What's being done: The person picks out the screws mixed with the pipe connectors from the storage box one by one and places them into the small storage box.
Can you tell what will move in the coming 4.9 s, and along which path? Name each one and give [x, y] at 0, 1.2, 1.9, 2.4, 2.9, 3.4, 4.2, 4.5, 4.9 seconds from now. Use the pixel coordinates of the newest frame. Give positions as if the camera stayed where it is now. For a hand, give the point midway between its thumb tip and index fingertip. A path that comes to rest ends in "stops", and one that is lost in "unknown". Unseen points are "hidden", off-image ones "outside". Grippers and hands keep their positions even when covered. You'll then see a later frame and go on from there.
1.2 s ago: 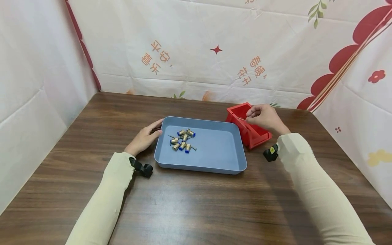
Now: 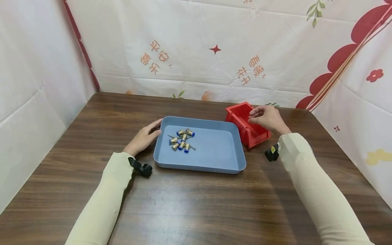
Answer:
small metal screw: [193, 148] [193, 148] [193, 148] [193, 148] [193, 148] [191, 145] [192, 141] [193, 141] [198, 134]
right hand: [256, 118] [222, 121] [208, 130] [201, 137] [196, 141] [198, 140] [200, 141] [202, 139] [206, 133]

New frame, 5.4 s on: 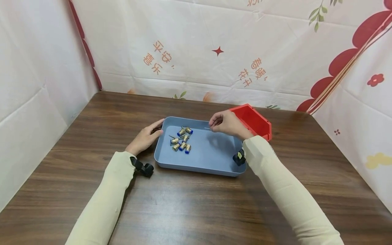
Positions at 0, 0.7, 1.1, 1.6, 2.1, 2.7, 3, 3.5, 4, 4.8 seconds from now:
small metal screw: [208, 129] [230, 119] [242, 119] [248, 120] hidden hidden hidden hidden hidden hidden
right hand: [216, 128] [240, 119] [252, 119] [258, 120] [257, 120] [250, 118] [241, 118] [226, 122] [211, 129] [196, 135]

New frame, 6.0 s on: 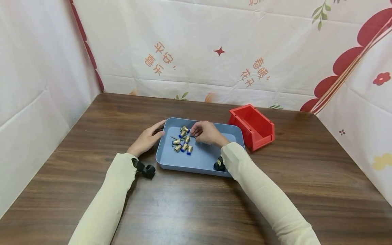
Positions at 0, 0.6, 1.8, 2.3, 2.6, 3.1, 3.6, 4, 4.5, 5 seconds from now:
small metal screw: [192, 137] [194, 138] [209, 130] [227, 123] [237, 120] [250, 120] hidden hidden hidden hidden
right hand: [199, 138] [201, 137] [215, 130] [233, 121] [245, 119] [258, 119] [259, 120] [258, 120] [250, 117] [235, 116]

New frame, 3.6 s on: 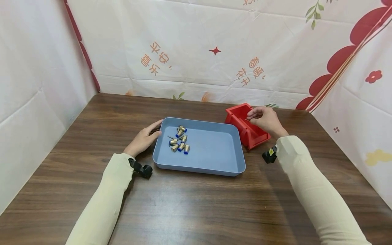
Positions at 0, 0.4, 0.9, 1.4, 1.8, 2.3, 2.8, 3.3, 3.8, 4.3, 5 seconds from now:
right hand: [255, 119] [254, 119] [246, 116] [231, 115] [216, 119] [205, 124] [196, 131] [192, 134] [189, 135] stops

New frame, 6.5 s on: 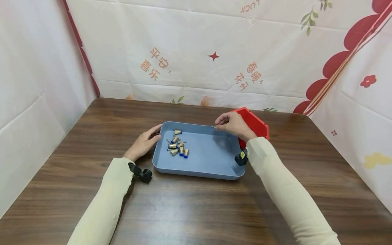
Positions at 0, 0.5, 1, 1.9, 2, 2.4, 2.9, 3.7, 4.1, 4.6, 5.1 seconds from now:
small metal screw: [216, 128] [233, 122] [247, 123] hidden hidden hidden hidden hidden hidden hidden hidden
right hand: [221, 127] [240, 122] [254, 123] [255, 123] [254, 123] [247, 122] [234, 120] [209, 128] [200, 132] [193, 138] [190, 139]

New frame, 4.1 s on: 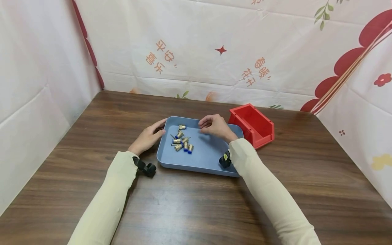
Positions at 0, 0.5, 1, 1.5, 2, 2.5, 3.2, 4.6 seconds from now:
small metal screw: [188, 137] [188, 137] [188, 137] [188, 137] [187, 137] [186, 137] [195, 132] [238, 116]
right hand: [205, 128] [198, 134] [194, 135] [193, 136] [193, 137] [194, 136] [203, 131] [249, 116]

